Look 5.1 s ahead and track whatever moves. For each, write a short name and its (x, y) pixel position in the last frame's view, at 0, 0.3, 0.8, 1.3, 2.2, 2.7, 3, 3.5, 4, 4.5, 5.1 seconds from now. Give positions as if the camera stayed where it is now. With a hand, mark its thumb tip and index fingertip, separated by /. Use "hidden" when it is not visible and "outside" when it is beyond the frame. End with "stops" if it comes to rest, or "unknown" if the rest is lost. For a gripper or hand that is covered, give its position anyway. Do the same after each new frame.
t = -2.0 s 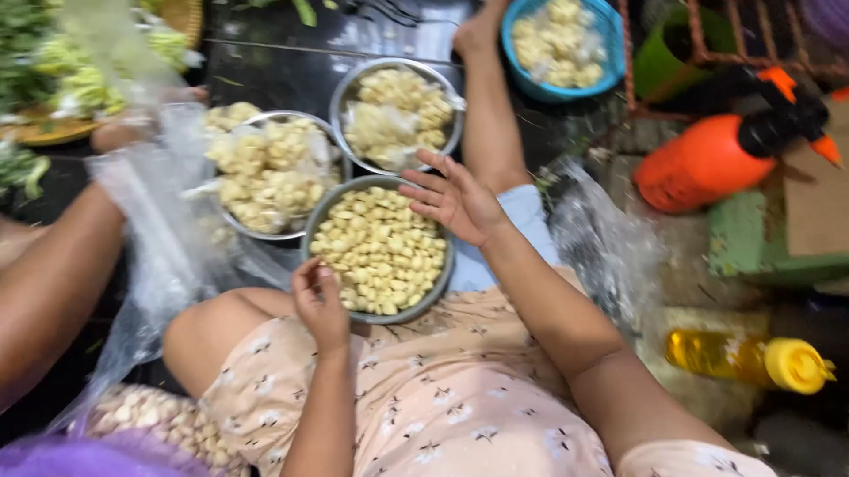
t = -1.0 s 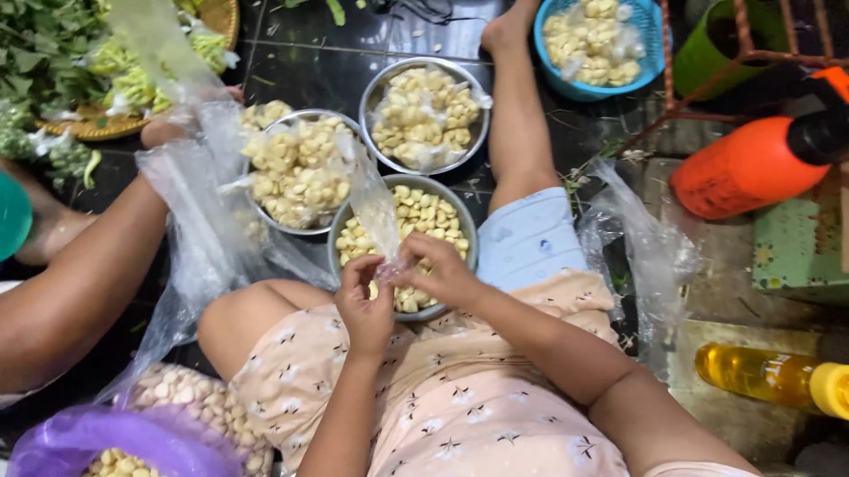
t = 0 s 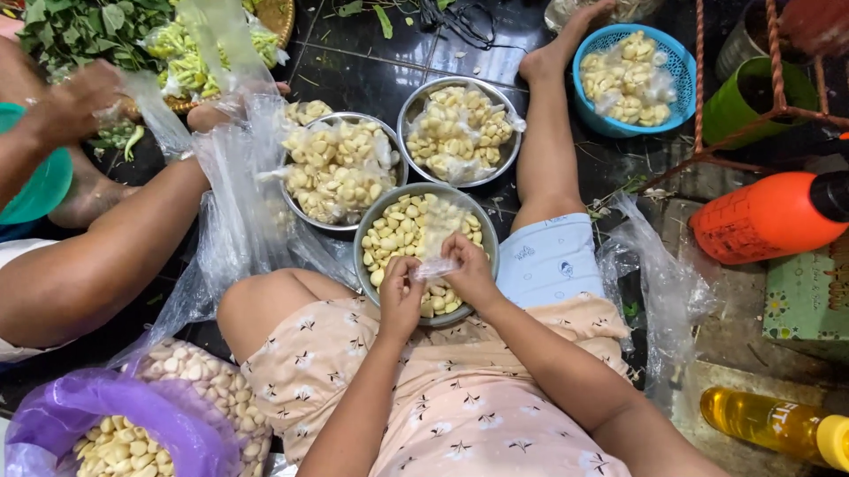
small clear plastic bag: (438, 241) (407, 256) (412, 270) (423, 266) (334, 235) (338, 232) (336, 233) (338, 235) (341, 239) (423, 260) (423, 257)
handful of peeled garlic cloves: hidden hidden hidden hidden hidden hidden hidden hidden (415, 231) (441, 226) (436, 225)
left hand: (420, 273)/(419, 267) (435, 284)/(431, 268) (397, 268)/(390, 259) (436, 301)/(420, 290) (347, 255)/(350, 252) (351, 254)/(353, 250) (350, 254)/(351, 252) (355, 255)/(352, 252) (358, 259)/(355, 256) (427, 280)/(430, 272) (428, 284)/(433, 277)
right hand: (431, 268)/(444, 255) (433, 260)/(446, 252) (422, 279)/(419, 253) (436, 262)/(436, 262) (372, 253)/(378, 221) (368, 269)/(377, 237) (368, 269)/(379, 238) (376, 282)/(382, 255) (394, 239)/(399, 223) (451, 194)/(433, 199) (445, 203)/(438, 210)

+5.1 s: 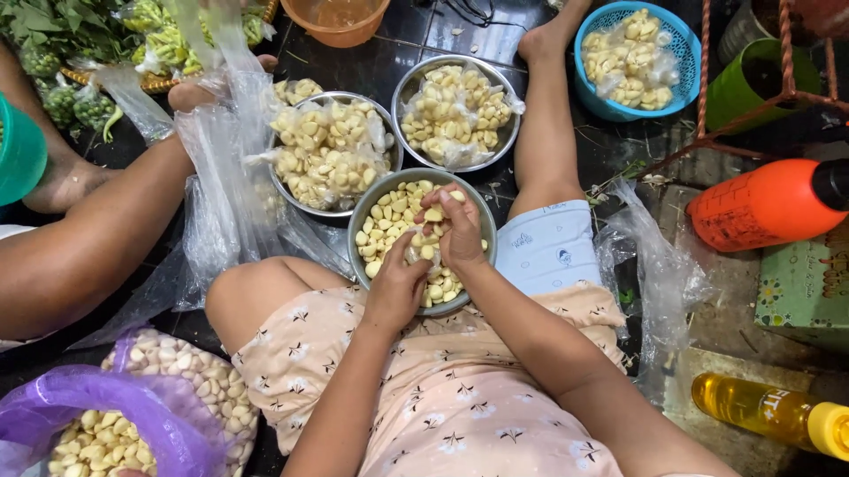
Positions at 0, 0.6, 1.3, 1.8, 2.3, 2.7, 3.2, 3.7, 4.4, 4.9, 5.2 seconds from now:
small clear plastic bag: (422, 248) (415, 246) (420, 248) (423, 249) (421, 249) (421, 249) (395, 242) (391, 237) (391, 240) (400, 242) (405, 244)
handful of peeled garlic cloves: (435, 215) (442, 231) (448, 247) (450, 233) (434, 225) (421, 247) (394, 244) (389, 237) (390, 238) hidden hidden
left hand: (427, 275)/(432, 268) (422, 271)/(427, 263) (427, 273)/(426, 271) (427, 273)/(425, 268) (427, 271)/(427, 267) (425, 270)/(424, 266) (404, 254)/(403, 251) (400, 254)/(400, 250) (399, 255)/(399, 250) (407, 260)/(406, 255) (412, 260)/(411, 258)
right hand: (445, 192)/(438, 199) (437, 216)/(421, 217) (443, 258)/(429, 261) (446, 247)/(428, 240) (426, 215)/(422, 201) (445, 208)/(396, 210) (419, 214)/(438, 185) (410, 232)/(428, 197) (409, 228)/(423, 205) (421, 217)/(426, 201) (442, 184)/(430, 185)

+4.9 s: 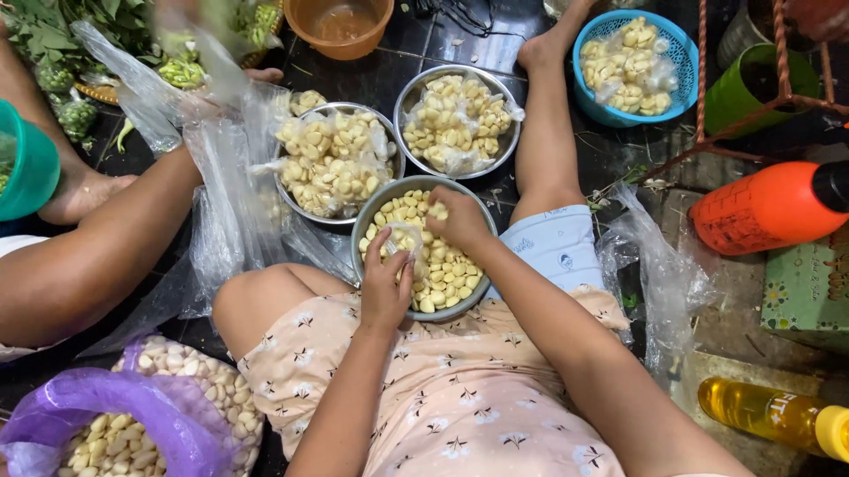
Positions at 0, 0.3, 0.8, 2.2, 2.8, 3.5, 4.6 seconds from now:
small clear plastic bag: (403, 244) (408, 245) (410, 246) (416, 246) (445, 307) (424, 289) (448, 304)
left hand: (410, 261)/(409, 256) (415, 261)/(414, 259) (426, 264)/(421, 258) (407, 260)/(408, 256) (450, 308)/(455, 299) (433, 298)/(421, 264) (424, 289)/(428, 281)
right hand: (424, 220)/(429, 203) (445, 187)/(433, 189) (425, 190)/(416, 184) (433, 225)/(423, 223) (421, 258)/(411, 251) (449, 305)/(446, 286) (436, 286)/(440, 274)

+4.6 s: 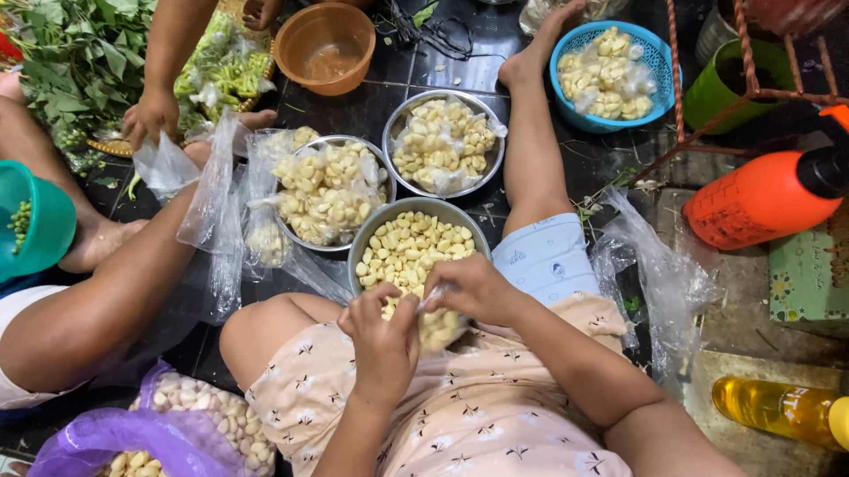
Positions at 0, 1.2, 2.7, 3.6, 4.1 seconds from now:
small clear plastic bag: (438, 325) (432, 306) (454, 205) hidden hidden
small clear plastic bag: hidden hidden hidden (536, 223) (461, 238)
left hand: (415, 311)/(417, 303) (417, 301)/(423, 284) (387, 277)/(384, 268) (423, 282)/(426, 266) (419, 286)/(417, 286)
right hand: (424, 308)/(427, 296) (418, 290)/(414, 281) (471, 172)/(447, 179) (587, 210)/(548, 216) (433, 266)/(434, 260)

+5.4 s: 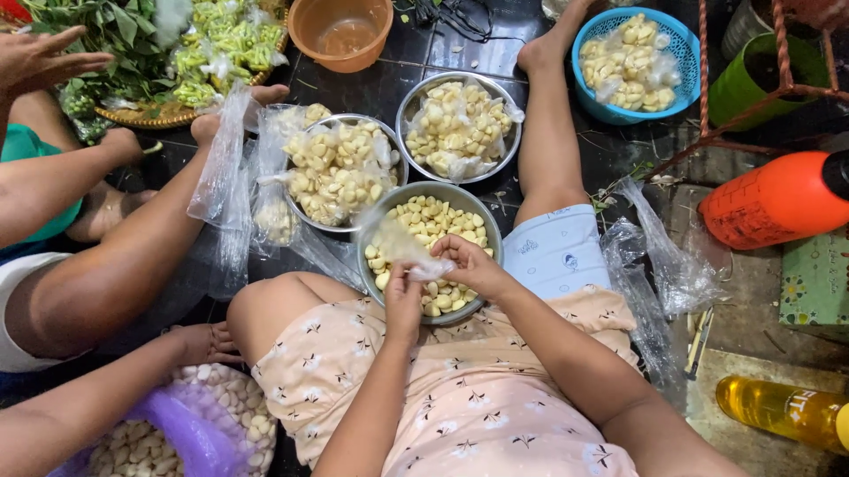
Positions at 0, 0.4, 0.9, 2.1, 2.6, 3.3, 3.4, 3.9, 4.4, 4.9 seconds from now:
small clear plastic bag: (402, 246) (430, 236) (430, 258) (421, 257) (370, 241) (389, 243) (386, 242) (386, 243) (382, 241) (405, 249)
handful of peeled garlic cloves: hidden hidden hidden hidden hidden hidden hidden hidden (422, 255) (454, 243)
left hand: (423, 275)/(421, 268) (421, 275)/(417, 263) (418, 274)/(411, 262) (423, 277)/(415, 269) (377, 267)/(375, 263) (397, 261)/(394, 256) (396, 261)/(392, 258) (389, 265)/(391, 256) (388, 266)/(386, 266) (413, 275)/(413, 272)
right hand: (436, 273)/(434, 251) (431, 276)/(432, 254) (436, 271)/(435, 249) (439, 267)/(422, 254) (427, 250)/(429, 222) (416, 276)/(419, 241) (418, 273)/(419, 241) (416, 269)/(414, 244) (418, 247)/(422, 242) (459, 216)/(445, 221)

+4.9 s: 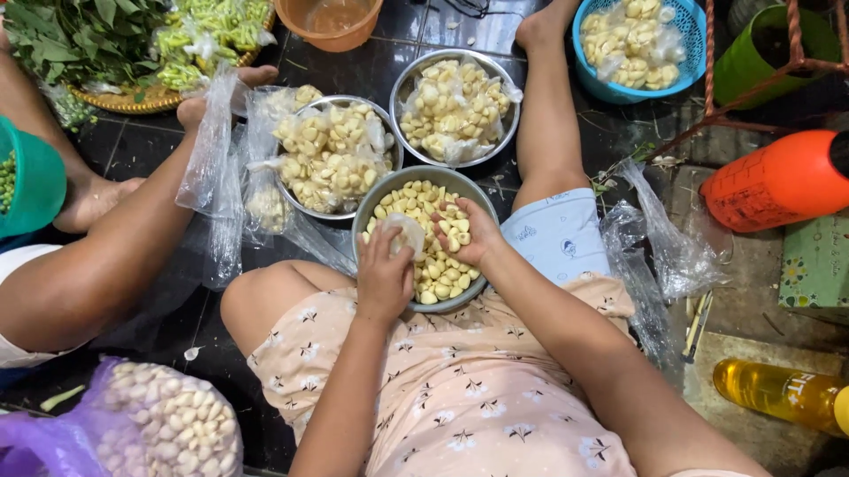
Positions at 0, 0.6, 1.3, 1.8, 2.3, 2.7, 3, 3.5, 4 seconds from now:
handful of peeled garlic cloves: (452, 228) (415, 222) (411, 235) (409, 227) (411, 238) (400, 234) stops
right hand: (457, 201)/(443, 206) (416, 192)/(406, 198) (427, 191)/(420, 189) (401, 242)/(420, 222) (424, 236)/(415, 219) (409, 219)/(382, 230) (437, 300)/(438, 235) (430, 305)/(425, 247) (416, 279)/(434, 262)

